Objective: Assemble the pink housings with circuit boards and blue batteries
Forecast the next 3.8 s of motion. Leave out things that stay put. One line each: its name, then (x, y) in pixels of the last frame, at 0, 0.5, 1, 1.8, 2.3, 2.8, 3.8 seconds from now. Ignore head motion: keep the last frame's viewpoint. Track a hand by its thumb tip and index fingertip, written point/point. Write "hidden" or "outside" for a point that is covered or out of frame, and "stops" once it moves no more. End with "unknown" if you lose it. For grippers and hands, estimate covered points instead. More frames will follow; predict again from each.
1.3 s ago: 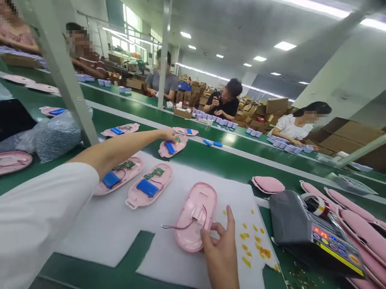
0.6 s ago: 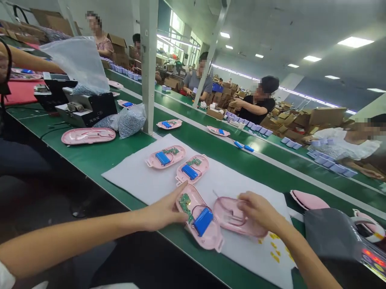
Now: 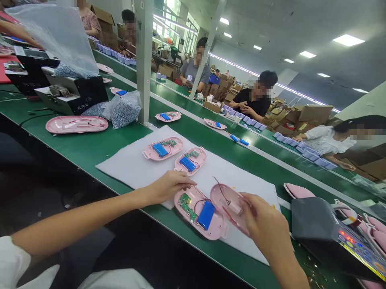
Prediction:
pink cover with wires: (233, 209) (211, 193) (217, 203) (196, 183) (196, 187) (197, 191) (217, 194)
left hand: (191, 187)/(198, 189) (199, 193)/(204, 197) (197, 187)/(203, 189) (205, 188)/(198, 175) unknown
right hand: (243, 201)/(238, 198) (227, 196)/(220, 192) (223, 194)/(218, 193) (200, 183)/(206, 185) unknown

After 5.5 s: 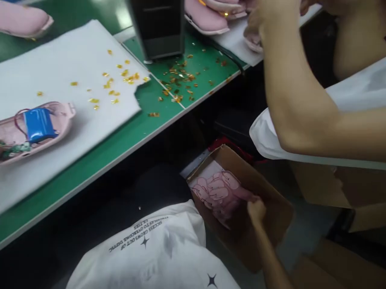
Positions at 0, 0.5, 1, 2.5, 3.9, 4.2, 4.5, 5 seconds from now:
pink cover with wires: hidden hidden (218, 180) (23, 144) hidden (6, 165) (35, 162) (51, 147)

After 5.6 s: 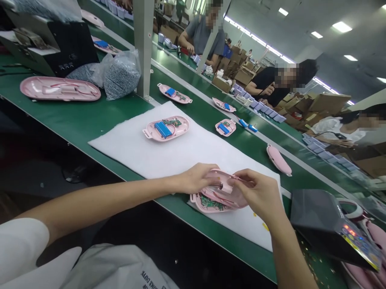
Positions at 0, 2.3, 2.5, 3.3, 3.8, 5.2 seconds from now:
pink cover with wires: (224, 189) (274, 158) stops
pink housing with circuit board and blue battery: (226, 127) (226, 203) (216, 186) (210, 193) stops
pink cover with wires: hidden outside outside (255, 193) (238, 191) (224, 189)
left hand: (222, 182)/(220, 183) (240, 205)/(233, 191) (230, 177)/(220, 171) (216, 187)/(224, 191) (207, 200)/(216, 195) (217, 184)/(215, 169)
right hand: (231, 181)/(233, 181) outside outside (247, 202)/(255, 194) (233, 199)/(238, 190) (214, 173)/(223, 182)

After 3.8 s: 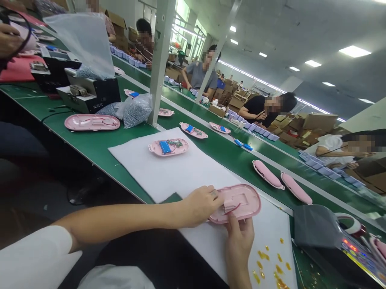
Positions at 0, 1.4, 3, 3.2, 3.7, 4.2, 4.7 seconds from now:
pink cover with wires: (235, 203) (226, 204) hidden (229, 196) (226, 192) (228, 194) (222, 187)
left hand: (208, 213)/(216, 208) (215, 197)/(213, 183) unknown
right hand: (231, 211)/(236, 203) (213, 187)/(221, 195) unknown

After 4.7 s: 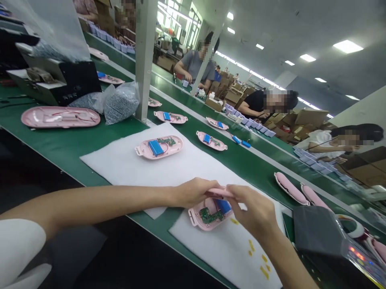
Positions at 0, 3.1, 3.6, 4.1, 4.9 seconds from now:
pink cover with wires: (221, 193) (281, 180) stops
pink housing with circuit board and blue battery: (212, 141) (213, 223) (208, 224) (217, 221) (217, 221)
pink cover with wires: hidden (240, 231) (236, 225) (247, 202) (210, 189)
left hand: (214, 196)/(221, 196) (218, 198)/(213, 198) (212, 201)/(214, 202) (215, 193)/(217, 196) (223, 194)/(214, 192)
right hand: (231, 195)/(226, 195) (278, 267)/(261, 257) (236, 208)/(235, 203) (243, 210)/(261, 198) (220, 191)/(224, 191)

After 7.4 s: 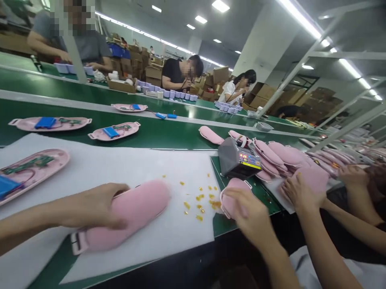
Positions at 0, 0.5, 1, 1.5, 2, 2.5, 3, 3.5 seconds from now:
pink housing with circuit board and blue battery: (119, 226) (159, 176) (182, 145) stops
pink cover with wires: (125, 213) (158, 171) (183, 140) stops
pink housing with circuit board and blue battery: (230, 203) (230, 203) (249, 203) (145, 231) (136, 228) (95, 255) stops
pink cover with wires: (236, 194) (236, 194) (252, 197) (144, 215) (155, 191) (151, 203) (138, 202) (132, 198)

